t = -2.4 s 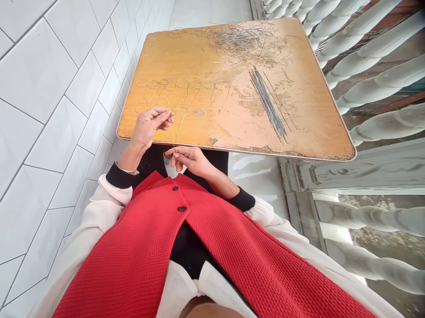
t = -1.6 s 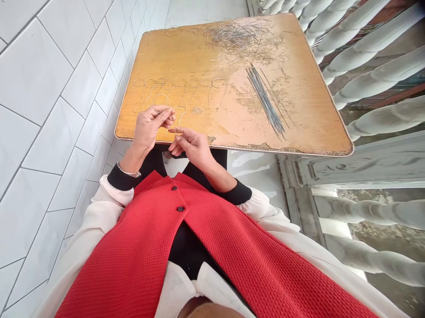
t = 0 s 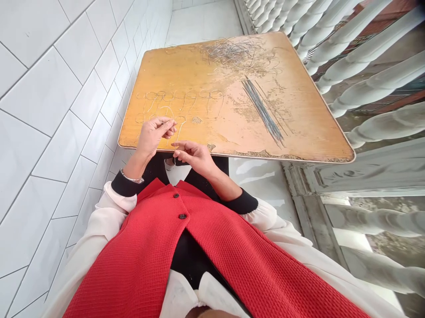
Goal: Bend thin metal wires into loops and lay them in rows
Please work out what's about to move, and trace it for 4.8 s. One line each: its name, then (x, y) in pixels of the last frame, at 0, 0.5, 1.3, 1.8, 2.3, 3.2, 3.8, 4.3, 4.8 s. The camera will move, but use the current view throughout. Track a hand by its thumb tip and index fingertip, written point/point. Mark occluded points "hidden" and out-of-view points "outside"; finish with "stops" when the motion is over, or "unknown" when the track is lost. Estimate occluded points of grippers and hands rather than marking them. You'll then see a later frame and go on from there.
thin silver metal wire: (180, 130) (180, 135) (187, 136) (191, 142) (190, 141) (191, 138) (191, 139) (192, 140) (191, 137)
left hand: (174, 119)/(175, 125) (180, 134)/(181, 129) (187, 143)/(185, 145) (181, 139)/(183, 136) (181, 128)/(185, 133) (180, 127)/(182, 130) (178, 130)/(180, 135) stops
right hand: (173, 151)/(170, 145) (173, 151)/(172, 147) (186, 128)/(188, 133) (187, 130)/(192, 134) (184, 131)/(190, 136) (185, 126)/(187, 136) (184, 127)/(188, 137) (185, 125)/(189, 135) (189, 124)/(186, 133)

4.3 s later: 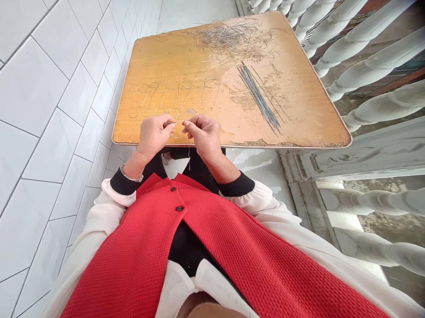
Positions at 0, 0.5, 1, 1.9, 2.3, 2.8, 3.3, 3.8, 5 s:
left hand: (173, 125)/(174, 130) (171, 125)/(173, 127) (169, 120)/(173, 123) (172, 120)/(182, 117) (172, 120)/(176, 123) (173, 122)/(178, 126) stops
right hand: (179, 118)/(184, 129) (183, 117)/(181, 127) (176, 127)/(177, 131) (178, 131)/(180, 135) (181, 126)/(178, 133) (182, 129)/(177, 132) (185, 127)/(181, 131) (185, 120)/(182, 126) (182, 130)/(181, 130)

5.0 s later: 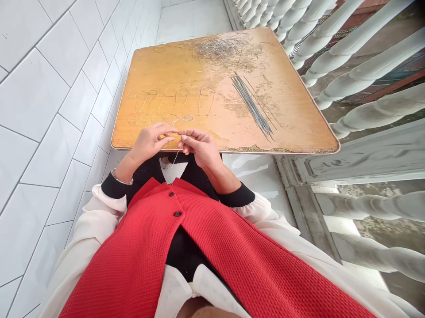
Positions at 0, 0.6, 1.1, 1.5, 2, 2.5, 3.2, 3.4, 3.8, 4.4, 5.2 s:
thin silver metal wire: (184, 132) (184, 132) (184, 131) (182, 135) (180, 137) (179, 136) (182, 135) (182, 135) (181, 138) (180, 139) (178, 141)
left hand: (172, 137)/(178, 131) (174, 136)/(176, 139) (171, 137)/(172, 118) (179, 138)/(182, 116) (176, 136)/(181, 121) (174, 137)/(180, 124) (170, 135)/(170, 138) (171, 139)/(169, 142) (170, 135)/(169, 139) (165, 134)/(167, 137) (174, 149)/(180, 127)
right hand: (180, 136)/(179, 135) (179, 133)/(181, 139) (181, 129)/(180, 135) (178, 134)/(177, 136) (176, 136)/(175, 138) (178, 133)/(177, 138) (179, 132)/(185, 141) (179, 133)/(184, 140) (179, 135)/(183, 143) (177, 137)/(182, 145) (175, 138)/(176, 144)

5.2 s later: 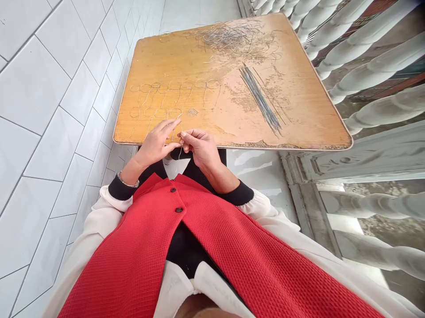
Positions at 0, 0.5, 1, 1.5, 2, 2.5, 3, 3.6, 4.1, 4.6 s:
thin silver metal wire: (182, 135) (181, 136) (179, 136) (175, 126) (175, 126) (175, 127) (178, 122) (178, 124) (174, 128) (176, 125)
left hand: (177, 144)/(183, 121) (174, 127)/(172, 132) (172, 127)/(171, 131) (166, 117)/(165, 122) (164, 111)/(161, 117) (161, 109)/(160, 114) (168, 111)/(164, 117) (167, 113)/(165, 119) (165, 110)/(164, 115) (169, 110)/(167, 114)
right hand: (179, 132)/(180, 138) (174, 136)/(179, 145) (173, 138)/(176, 144) (172, 151)/(168, 146) (173, 153)/(168, 150) (182, 144)/(181, 144) (175, 133)/(174, 122) (178, 134)/(171, 125) (175, 142)/(171, 132) (191, 143)/(187, 143)

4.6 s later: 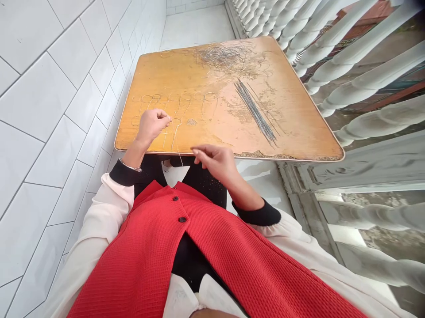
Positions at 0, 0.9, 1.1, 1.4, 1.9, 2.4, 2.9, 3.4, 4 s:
thin silver metal wire: (176, 134) (197, 135) (195, 135) (195, 135) (196, 129) (195, 125) (196, 125) hidden hidden
left hand: (169, 120)/(167, 124) (184, 136)/(194, 114) (187, 135)/(201, 119) (188, 135)/(198, 119) (176, 132)/(180, 120) (174, 146)/(177, 140) (188, 152)/(190, 141) (195, 159)/(194, 144) (196, 168)/(194, 150)
right hand: (190, 152)/(186, 152) (197, 133)/(201, 136) (194, 133)/(198, 137) (196, 133)/(199, 135) (200, 126)/(202, 132) (195, 145)/(190, 144) (202, 131)/(192, 121) (196, 132)/(184, 124) (195, 134)/(184, 124)

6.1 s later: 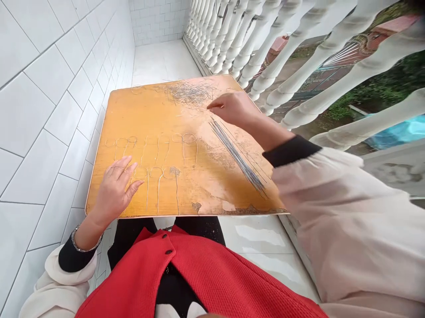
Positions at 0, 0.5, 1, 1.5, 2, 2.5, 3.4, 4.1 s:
thin silver metal wire: hidden (182, 117) (198, 97) (240, 47) (191, 165) (178, 183) (181, 181) (176, 186)
left hand: (142, 181)/(139, 165) (146, 178)/(145, 166) (142, 178)/(142, 167) (136, 160)/(140, 156) (188, 160)/(186, 168) (166, 172)/(166, 178) (172, 172)/(171, 177) (172, 171)/(171, 177)
right hand: (212, 110)/(204, 110) (184, 115)/(182, 117) unknown

